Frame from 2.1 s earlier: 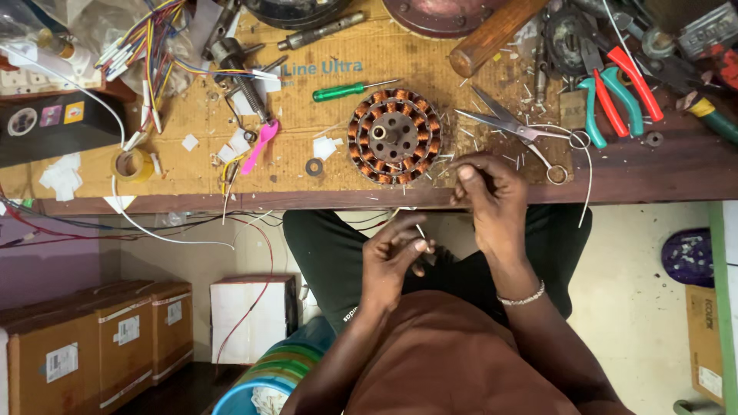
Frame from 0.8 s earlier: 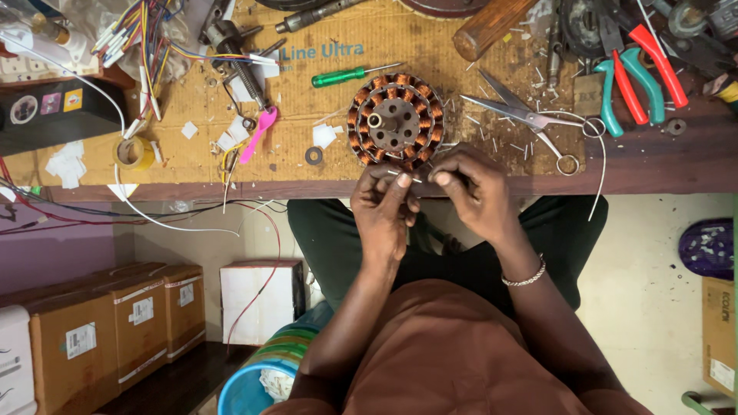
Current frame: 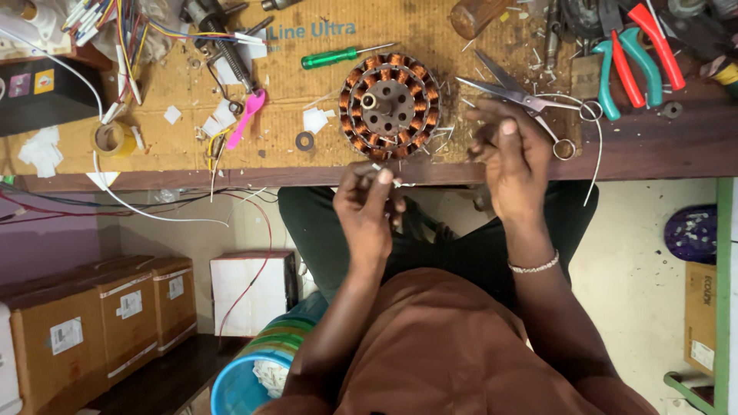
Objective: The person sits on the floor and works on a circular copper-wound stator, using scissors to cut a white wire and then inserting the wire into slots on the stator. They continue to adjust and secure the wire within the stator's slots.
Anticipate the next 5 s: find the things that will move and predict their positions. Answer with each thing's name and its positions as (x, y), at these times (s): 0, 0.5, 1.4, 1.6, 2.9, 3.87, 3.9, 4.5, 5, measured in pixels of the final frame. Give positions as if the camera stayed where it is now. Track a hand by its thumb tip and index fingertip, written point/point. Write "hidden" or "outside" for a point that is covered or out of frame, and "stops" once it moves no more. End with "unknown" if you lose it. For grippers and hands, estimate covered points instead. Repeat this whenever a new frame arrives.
short white wire sleeve: (386, 174) (374, 189) (433, 158) (432, 153) (407, 177) (381, 180) (381, 181) (375, 174) (383, 176)
left hand: (386, 173)/(381, 172) (375, 188)/(372, 189) (433, 163)/(426, 151) (434, 159)/(427, 147) (406, 167)/(407, 164) (380, 177)/(383, 176) (380, 177)/(382, 178) (371, 170)/(375, 174) (376, 170)/(379, 174)
right hand: (503, 126)/(484, 110) (454, 163)/(455, 145) (461, 151)/(461, 151) (464, 153)/(463, 155) (420, 165)/(424, 155) (413, 179)/(422, 173) (413, 180)/(423, 174) (406, 196)/(421, 187) (403, 190)/(415, 182)

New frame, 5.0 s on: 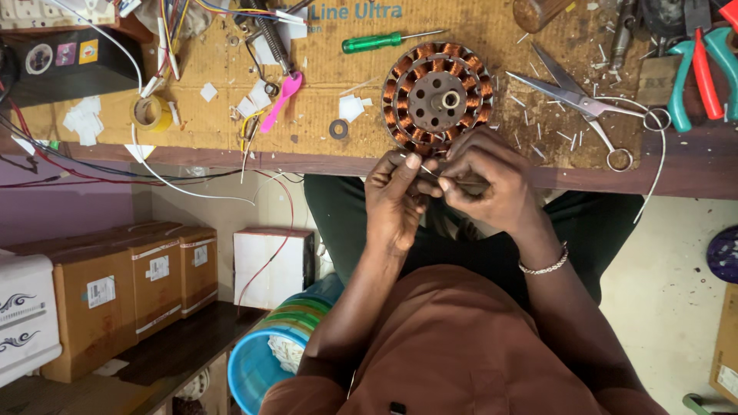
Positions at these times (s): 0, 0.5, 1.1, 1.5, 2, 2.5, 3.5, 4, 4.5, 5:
short white wire sleeve: (419, 165) (418, 165) (419, 165) (409, 165) (424, 172) (427, 184) (411, 165) (416, 168) stops
left hand: (412, 159)/(414, 162) (413, 157)/(415, 161) (421, 169)/(422, 160) (411, 167)/(412, 160) (437, 181)/(438, 166) (432, 182)/(435, 172) (407, 164)/(415, 162) (407, 160)/(418, 167) stops
right hand: (439, 182)/(454, 175) (439, 181)/(455, 174) (443, 174)/(451, 165) (446, 177)/(459, 171) (451, 178)/(457, 172) (454, 183)/(462, 179) (444, 181)/(457, 175) stops

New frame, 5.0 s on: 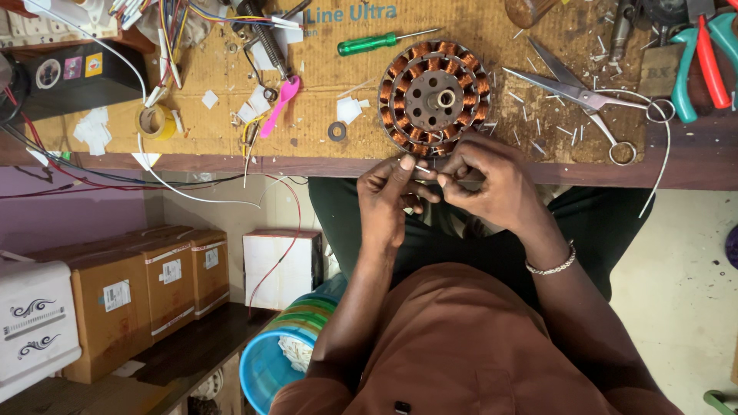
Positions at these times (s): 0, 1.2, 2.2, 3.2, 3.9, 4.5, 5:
left hand: (407, 160)/(421, 165) (404, 159)/(420, 164) (403, 159)/(419, 164) (423, 172)/(425, 162) (425, 173)/(424, 163) (430, 174)/(431, 167) (432, 174)/(434, 168)
right hand: (443, 179)/(453, 174) (443, 179)/(452, 172) (444, 177)/(452, 170) (435, 172)/(441, 157) (448, 168)/(452, 158) stops

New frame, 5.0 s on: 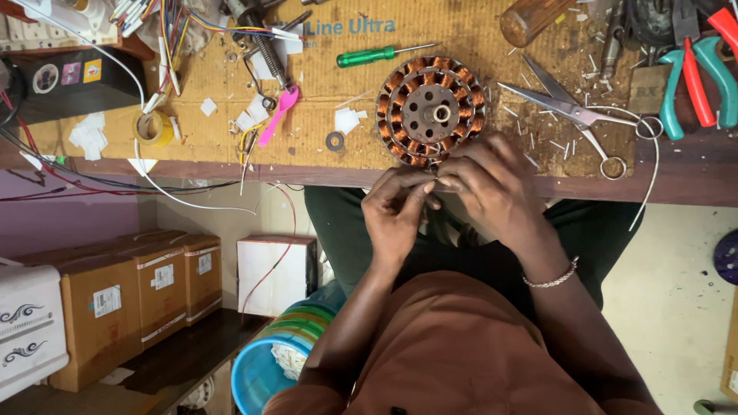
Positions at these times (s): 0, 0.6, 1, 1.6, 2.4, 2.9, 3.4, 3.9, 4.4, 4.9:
short white wire sleeve: (431, 180) (426, 182) (430, 179) (441, 189) (442, 147) (455, 137) (468, 126) (476, 126) stops
left hand: (430, 183)/(432, 177) (435, 185)/(427, 168) (400, 191)/(404, 179) (433, 189)/(436, 184) (433, 151)/(432, 142) (430, 142)/(431, 129) (454, 148)/(451, 133) (474, 134)/(471, 107) (472, 129)/(467, 111) (467, 129)/(463, 119)
right hand: (444, 177)/(449, 167) (453, 175)/(453, 170) (453, 175)/(457, 168) (449, 177)/(454, 167) (453, 157)/(468, 116) (455, 124)/(456, 108) (486, 109)/(499, 107) (484, 115)/(493, 121) stops

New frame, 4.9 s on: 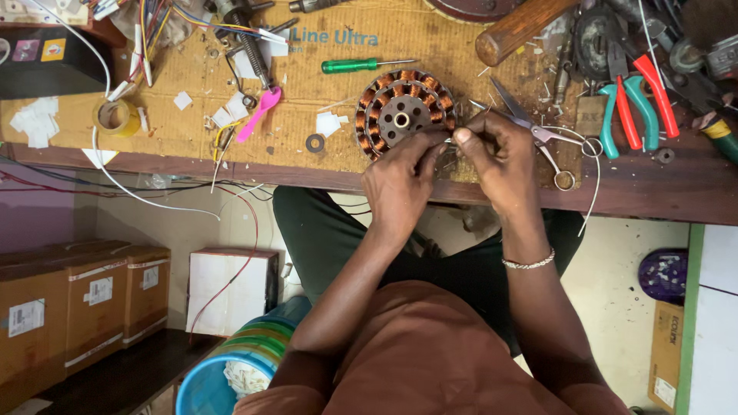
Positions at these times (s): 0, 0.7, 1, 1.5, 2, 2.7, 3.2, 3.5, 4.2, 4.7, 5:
right hand: (456, 132)/(460, 141) (463, 136)/(463, 138) (460, 159)/(464, 160) (471, 140)/(461, 134) (455, 138)/(460, 137) (463, 147)/(460, 132) (484, 139)/(485, 131) (481, 142)/(486, 122) (473, 113)/(475, 105) (479, 155)/(461, 142) (478, 146)/(454, 141)

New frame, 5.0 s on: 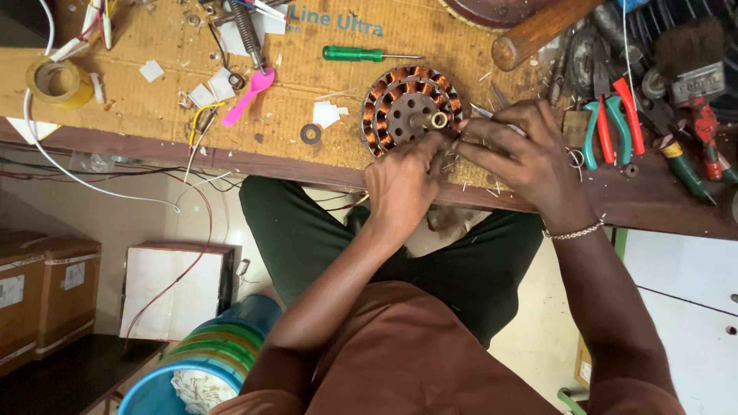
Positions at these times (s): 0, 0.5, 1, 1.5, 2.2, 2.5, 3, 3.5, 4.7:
right hand: (478, 153)/(458, 146) (461, 144)/(457, 156) (471, 158)/(463, 145) (492, 123)/(491, 118) (472, 133)/(464, 153) (480, 152)/(467, 135) (461, 160)/(465, 145) (487, 138)/(482, 126) (460, 157)/(465, 148)

